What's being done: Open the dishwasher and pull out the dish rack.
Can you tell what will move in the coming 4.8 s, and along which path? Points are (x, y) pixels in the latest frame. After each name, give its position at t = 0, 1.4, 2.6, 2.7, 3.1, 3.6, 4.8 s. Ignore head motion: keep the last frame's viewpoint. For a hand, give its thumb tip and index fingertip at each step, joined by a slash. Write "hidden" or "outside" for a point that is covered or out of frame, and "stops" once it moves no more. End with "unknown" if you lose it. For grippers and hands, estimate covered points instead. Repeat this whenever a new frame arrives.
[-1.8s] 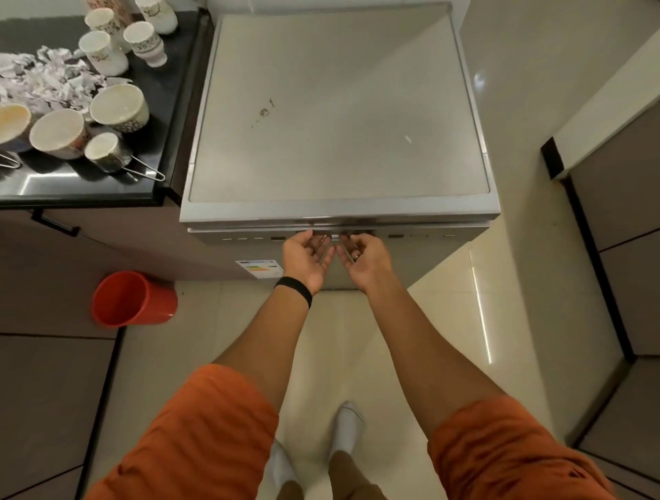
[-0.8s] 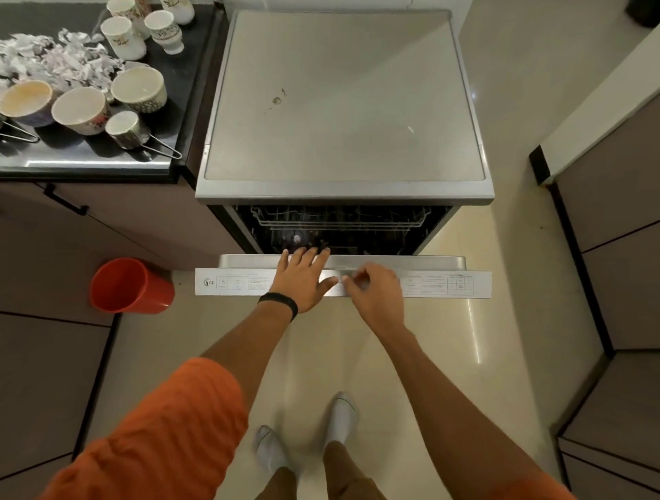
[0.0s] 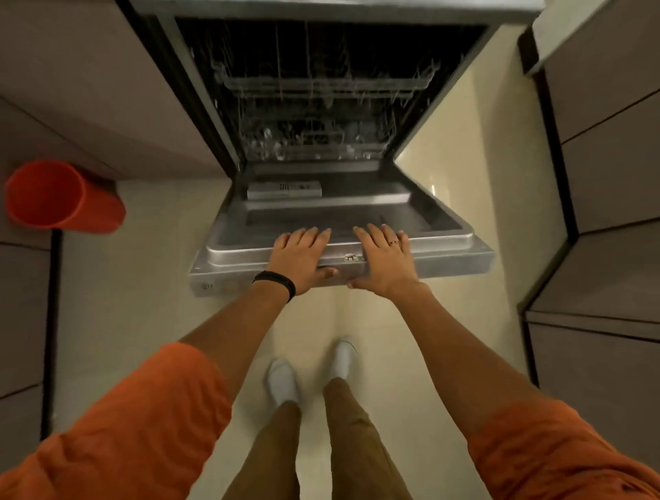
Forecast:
dishwasher door: (335, 222) (322, 249) stops
lower wire dish rack: (318, 134) (318, 134) (318, 134) (318, 134) (322, 123) (320, 143) (326, 221)
left hand: (337, 268)/(326, 228) (325, 347)/(319, 313) (314, 160)/(309, 130) (317, 153)/(313, 123) (319, 162)/(316, 129) (320, 200)/(320, 171) (331, 313)/(329, 295)
right hand: (346, 280)/(358, 225) (332, 353)/(336, 313) (326, 162)/(327, 123) (328, 157)/(329, 118) (329, 166)/(330, 127) (331, 203)/(333, 171) (344, 318)/(342, 292)

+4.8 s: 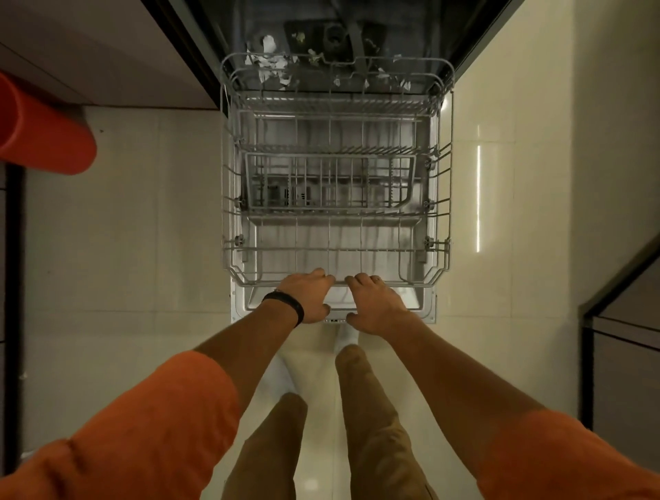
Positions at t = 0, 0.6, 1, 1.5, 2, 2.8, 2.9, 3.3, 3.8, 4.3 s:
lower wire dish rack: (336, 175) (330, 200) stops
upper wire dish rack: outside outside outside outside outside (346, 67) (345, 71) (352, 76) (349, 74) (338, 92)
left hand: (329, 306)/(331, 281) (315, 123)/(323, 62) outside outside (308, 110)/(328, 117) (298, 233)/(313, 237) (296, 240)/(314, 241) (307, 246)/(320, 246) (336, 257)/(327, 230) outside
right hand: (348, 316)/(349, 278) (364, 132)/(361, 64) outside outside (444, 129)/(415, 113) (430, 262)/(395, 228) (437, 268)/(395, 231) (443, 267)/(400, 237) (397, 267)/(395, 233) (241, 1)/outside

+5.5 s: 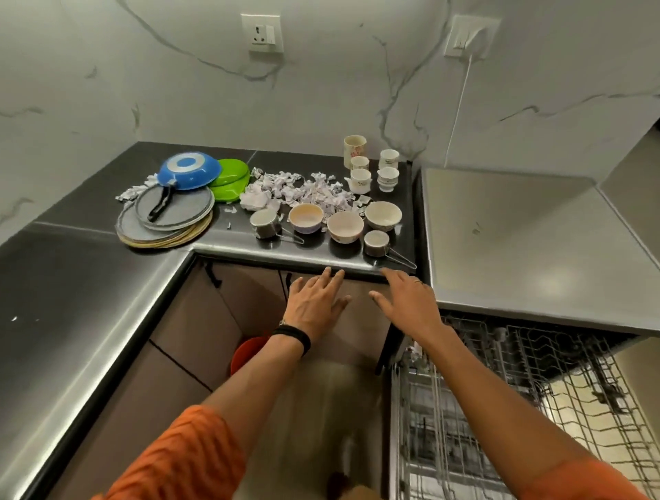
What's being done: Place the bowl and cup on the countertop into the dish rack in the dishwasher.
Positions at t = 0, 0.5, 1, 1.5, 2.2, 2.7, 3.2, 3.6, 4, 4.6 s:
small steel cup with wire handle: (376, 243) (376, 243) (384, 237) (480, 275) (624, 419) (632, 463) (617, 475) (612, 471) stops
left hand: (348, 294)/(340, 267) (313, 233)/(307, 216) (363, 224)/(366, 210) (472, 277)/(490, 258) (638, 437)/(648, 416) (647, 481)/(650, 459) (633, 489)/(619, 472) (622, 467)/(634, 459) outside (550, 277)/(550, 261)
right hand: (371, 290)/(383, 267) (359, 243)/(371, 225) (367, 243)/(385, 217) (464, 280)/(493, 262) (603, 444)/(654, 445) (597, 490)/(642, 490) (585, 490)/outside (604, 482)/(646, 492) (641, 442)/outside (555, 295)/(584, 278)

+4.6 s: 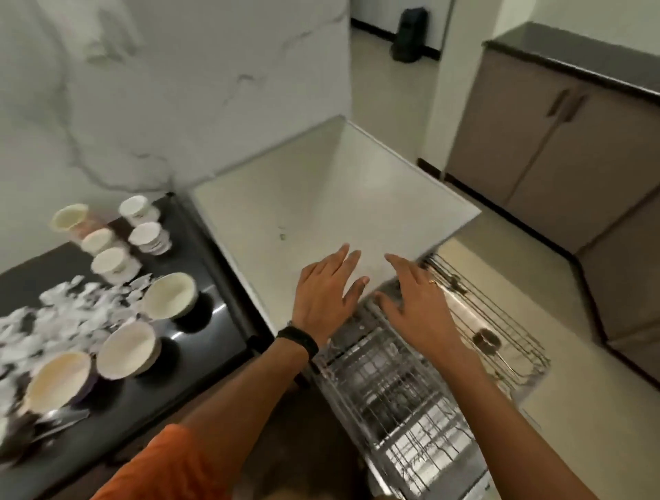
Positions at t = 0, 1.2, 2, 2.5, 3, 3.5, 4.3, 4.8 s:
larger steel cup with wire handle: (14, 438) (13, 424) (73, 373) (292, 317) (438, 323) (452, 299) (444, 297) (445, 295)
left hand: (363, 276)/(354, 253) (8, 445)/outside (62, 402)/(30, 364) (296, 343)/(282, 302) (444, 344)/(454, 306) (456, 311)/(464, 290) (441, 301)/(450, 292) (445, 308)/(453, 292)
right hand: (377, 292)/(388, 257) outside (90, 407)/(106, 356) (315, 349)/(318, 324) (464, 353)/(466, 333) (475, 334)/(480, 317) (441, 325)/(457, 316) (442, 326)/(462, 315)

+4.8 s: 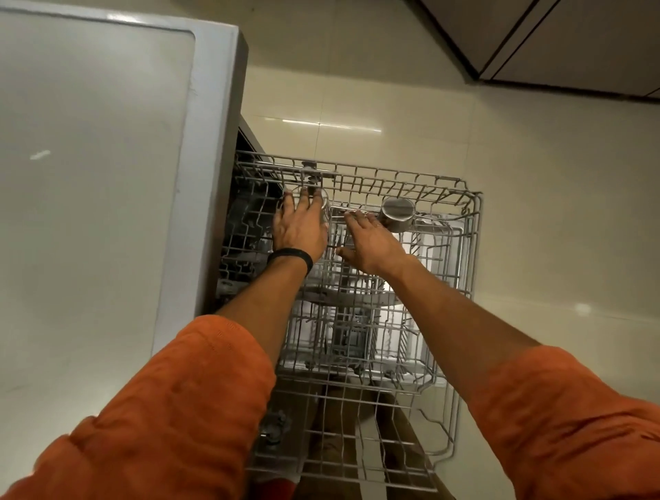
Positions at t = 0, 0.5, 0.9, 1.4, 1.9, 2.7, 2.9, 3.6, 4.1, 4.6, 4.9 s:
bowl with dark dotted pattern: outside outside outside outside outside outside outside (390, 331) (404, 282) (397, 269) (401, 270)
left hand: (323, 222)/(316, 189) (356, 272)/(349, 221) (316, 484)/(266, 385) outside outside outside outside (395, 399)/(404, 327) (401, 313)/(409, 256) (399, 287)/(397, 246) (396, 284)/(402, 244)
right hand: (336, 248)/(348, 208) (380, 278)/(390, 218) (354, 480)/(338, 359) outside outside outside outside (390, 414)/(433, 321) (416, 318)/(420, 257) (431, 295)/(417, 244) (433, 302)/(420, 250)

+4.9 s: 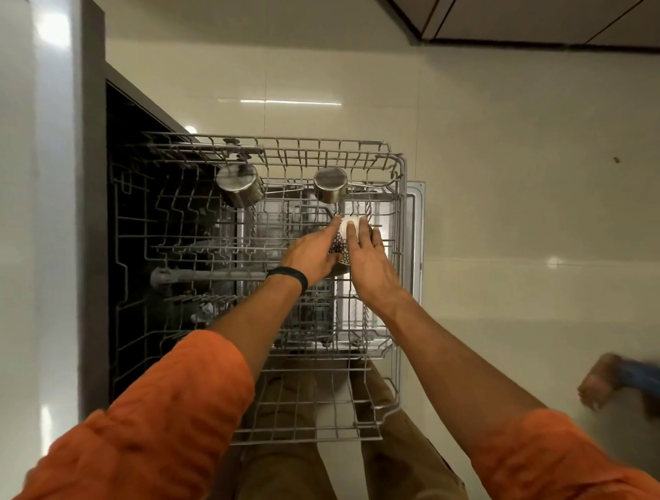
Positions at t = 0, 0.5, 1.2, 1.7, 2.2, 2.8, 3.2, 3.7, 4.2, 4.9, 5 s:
white bowl with red floral pattern: outside outside outside outside outside outside outside (286, 271) (288, 236) (292, 241) (290, 247)
left hand: (335, 254)/(337, 213) (336, 276)/(333, 226) outside outside outside outside outside (284, 304)/(260, 254) (286, 258)/(279, 223) (283, 266)/(277, 229) (279, 276)/(272, 244)
right hand: (371, 267)/(354, 217) (361, 278)/(362, 234) outside/(65, 471) outside outside outside outside (287, 315)/(286, 262) (296, 260)/(288, 223) (291, 280)/(293, 229) (289, 290)/(295, 238)

